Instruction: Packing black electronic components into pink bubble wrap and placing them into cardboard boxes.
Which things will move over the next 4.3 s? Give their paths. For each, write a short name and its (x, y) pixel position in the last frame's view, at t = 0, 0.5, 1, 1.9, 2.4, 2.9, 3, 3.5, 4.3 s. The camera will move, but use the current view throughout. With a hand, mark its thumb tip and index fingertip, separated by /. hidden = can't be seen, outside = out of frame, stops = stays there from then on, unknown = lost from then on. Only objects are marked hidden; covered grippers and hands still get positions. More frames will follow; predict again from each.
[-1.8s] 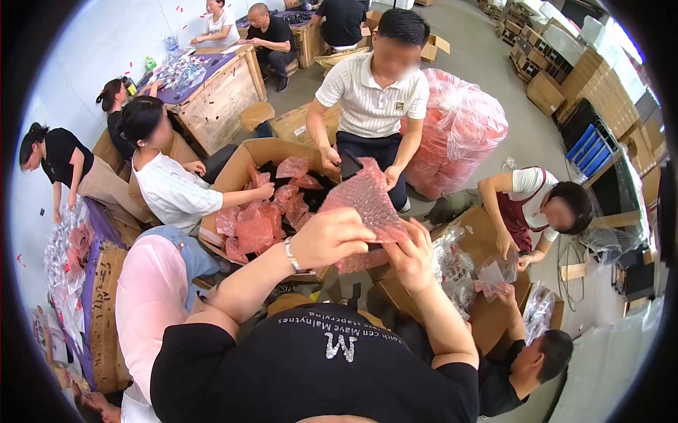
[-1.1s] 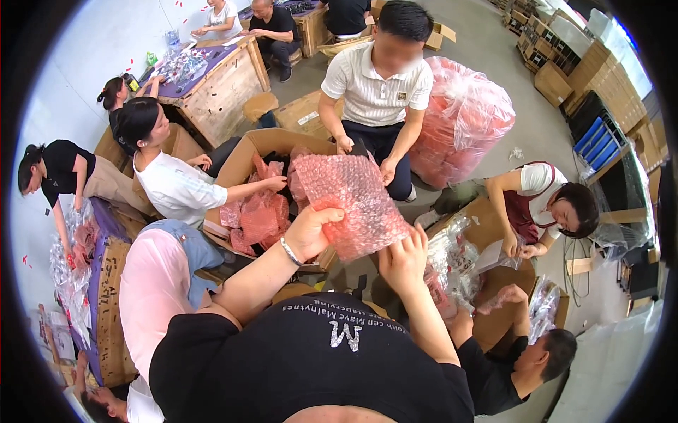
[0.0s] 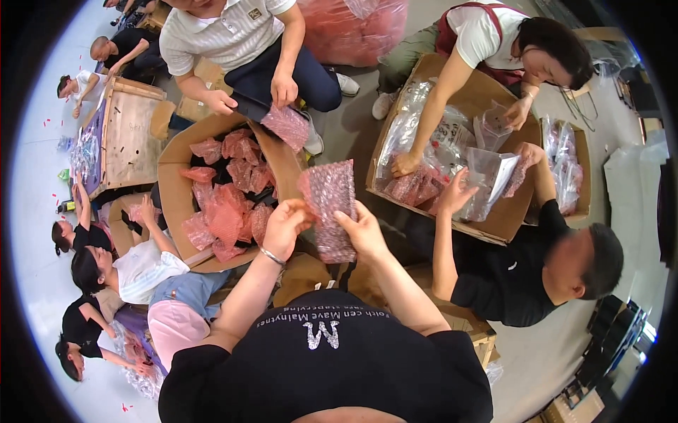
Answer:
pink bubble pouch with black part inside: (331, 209) (394, 169) (438, 176) hidden hidden hidden hidden hidden hidden
pink bubble wrap pouch: hidden hidden (220, 223) (203, 226) (42, 250) (244, 161) (227, 156) (216, 213) (248, 237)
flat black plastic component: hidden hidden hidden hidden (221, 215) (382, 188) (398, 175) (286, 209) (278, 232)
left hand: (301, 210)/(305, 204) (276, 230)/(283, 229) (259, 254)/(261, 253) (224, 237)/(219, 236) (53, 254)/(49, 253) (214, 161)/(215, 159) (208, 169)/(206, 166) (213, 211)/(209, 211) (255, 238)/(258, 239)
right hand: (337, 212)/(336, 204) (399, 169)/(407, 156) (409, 180)/(414, 173) (277, 195)/(277, 190) (227, 205)/(230, 198) (377, 193)/(373, 184) (392, 193)/(386, 175) (294, 222)/(280, 208) (286, 234)/(275, 228)

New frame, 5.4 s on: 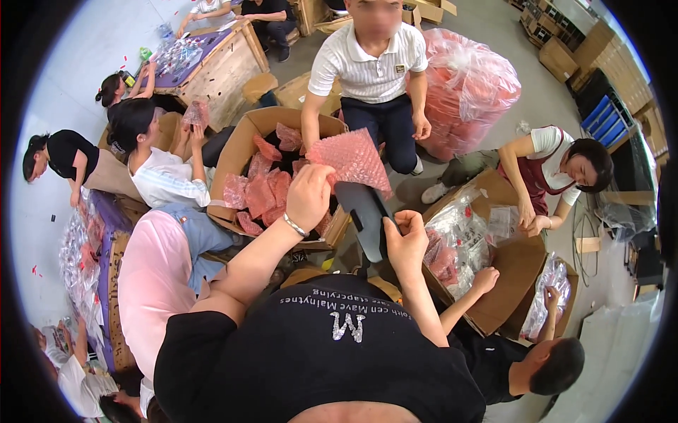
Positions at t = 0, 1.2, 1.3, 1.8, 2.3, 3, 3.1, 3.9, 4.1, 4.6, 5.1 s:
pink bubble wrap pouch: (352, 161) (392, 174) (393, 175) (385, 186) (349, 204) (378, 217) (378, 224) (451, 244) (441, 255) hidden hidden
left hand: (328, 181)/(332, 172) (368, 220)/(365, 196) (359, 218)/(364, 207) (376, 205)/(378, 193) (355, 210)/(359, 202) (358, 181)/(359, 179) (360, 184)/(366, 186) (319, 235)/(317, 235) (288, 248)/(286, 250) (276, 213)/(270, 215) (274, 213)/(271, 215)
right hand: (387, 220)/(398, 216) (413, 203)/(422, 207) (420, 199)/(430, 202) (411, 201)/(423, 208) (397, 242)/(394, 224) (387, 219)/(388, 208) (387, 222)/(383, 213) (448, 243)/(459, 240) (430, 250)/(435, 248) (404, 207)/(407, 206) (339, 222)/(349, 217)

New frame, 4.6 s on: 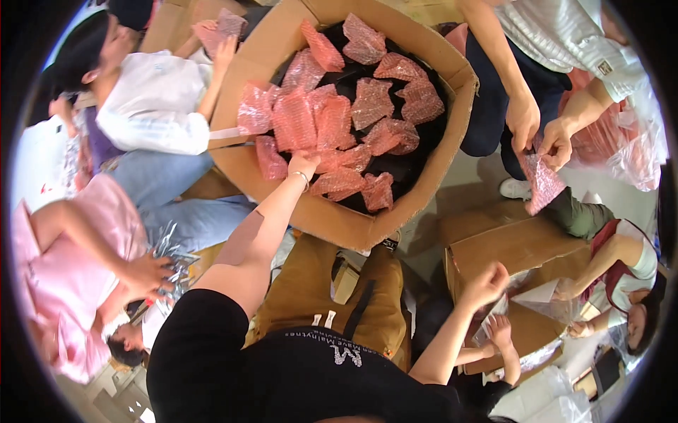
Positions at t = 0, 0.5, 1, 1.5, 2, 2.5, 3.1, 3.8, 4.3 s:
pink bubble wrap pouch: (333, 125) (322, 132) (309, 139) (298, 181) (320, 191) (390, 367) (369, 392) (332, 382) (305, 314)
flat black plastic component: hidden hidden hidden hidden (425, 178) (521, 406) (529, 420) (499, 416) (382, 407)
left hand: (316, 158)/(308, 156) (312, 157)/(307, 159) (300, 153)/(293, 150) (289, 168)/(281, 171) (259, 211)/(236, 212) (317, 362)/(314, 378) outside/(346, 421) (341, 411)/(345, 403) (335, 341)/(320, 347)
right hand: (489, 262)/(492, 261) (399, 186)/(414, 182) (409, 177)/(417, 181) (414, 182)/(419, 187) (434, 218)/(426, 216) (464, 414)/(463, 399) (443, 419)/(450, 407) (420, 409)/(410, 403) (386, 415)/(382, 411)

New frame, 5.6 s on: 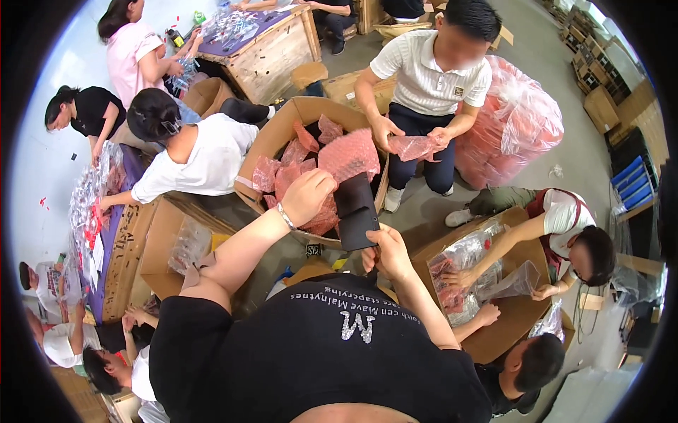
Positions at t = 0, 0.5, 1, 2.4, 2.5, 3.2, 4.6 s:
pink bubble wrap pouch: (349, 157) (350, 188) (334, 199) (379, 205) (379, 207) (410, 227) hidden
flat black plastic component: (356, 209) (355, 226) hidden hidden hidden hidden hidden
left hand: (330, 190)/(331, 186) (339, 221)/(343, 219) (337, 174)/(341, 170) (353, 186)/(362, 172) (353, 191)/(363, 178) (386, 217)/(386, 214) (324, 187)/(319, 193)
right hand: (370, 228)/(368, 235) (370, 213)/(372, 223) (386, 208)/(396, 183) (401, 217)/(399, 203) (402, 219)/(400, 205) (443, 239)/(414, 218) (354, 189)/(354, 185)

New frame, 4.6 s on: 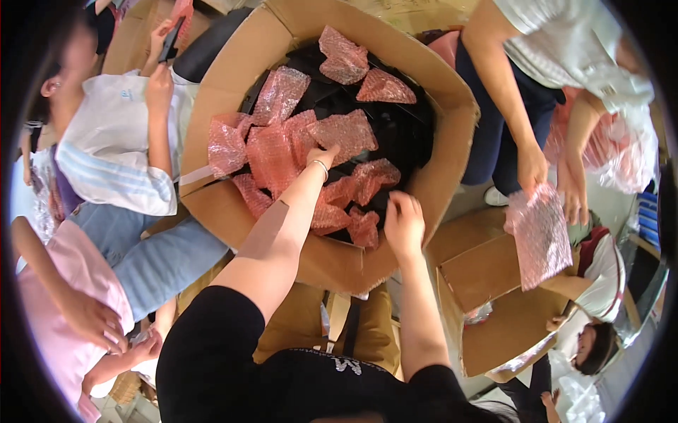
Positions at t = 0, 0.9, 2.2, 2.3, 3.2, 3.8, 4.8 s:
pink bubble wrap pouch: (344, 134) (304, 140) hidden hidden (531, 422) (530, 407) (525, 405)
flat black plastic component: hidden (458, 152) (553, 410) (565, 406) hidden hidden hidden
left hand: (335, 147)/(327, 153) (271, 165)/(267, 162) (563, 421)/outside (563, 420)/outside outside (489, 421)/(490, 415) (527, 422)/(538, 404)
right hand: (393, 203)/(394, 196) (486, 192)/(493, 181) (545, 415)/(552, 405) (550, 414)/(560, 403) (530, 398)/(541, 391) (540, 401)/(556, 385) (530, 396)/(545, 386)

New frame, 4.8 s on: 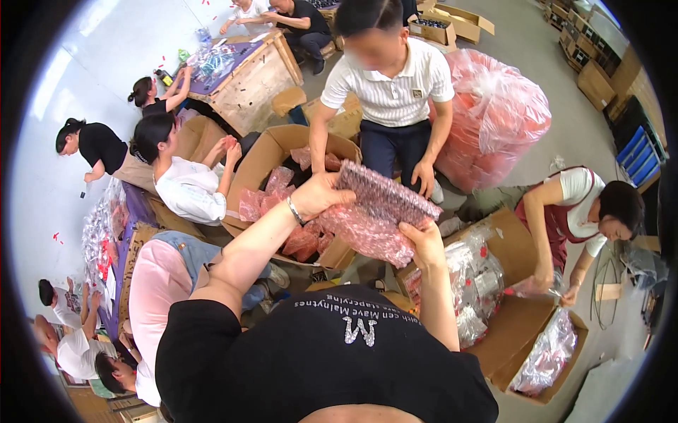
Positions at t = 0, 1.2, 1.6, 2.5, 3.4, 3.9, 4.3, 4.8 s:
pink bubble wrap pouch: (376, 211) (438, 293) hidden hidden hidden hidden hidden hidden
pink bubble wrap pouch: hidden (317, 235) (300, 232) (269, 226) (290, 211) (317, 219) (338, 220) (351, 230)
flat black plastic component: hidden hidden hidden hidden (340, 178) (360, 186) (383, 186) (393, 193)
left hand: (357, 194)/(362, 188) (316, 283)/(320, 282) (303, 244)/(306, 239) (275, 239)/(271, 234) (270, 193)/(280, 193) (297, 197)/(290, 190) (337, 252)/(333, 212) (335, 227)/(341, 215)
right hand: (400, 224)/(401, 208) (445, 289)/(450, 286) (446, 258)/(449, 257) (331, 217)/(338, 212) (351, 192)/(343, 185) (370, 206)/(363, 194) (390, 206)/(386, 193) (402, 215)/(398, 202)

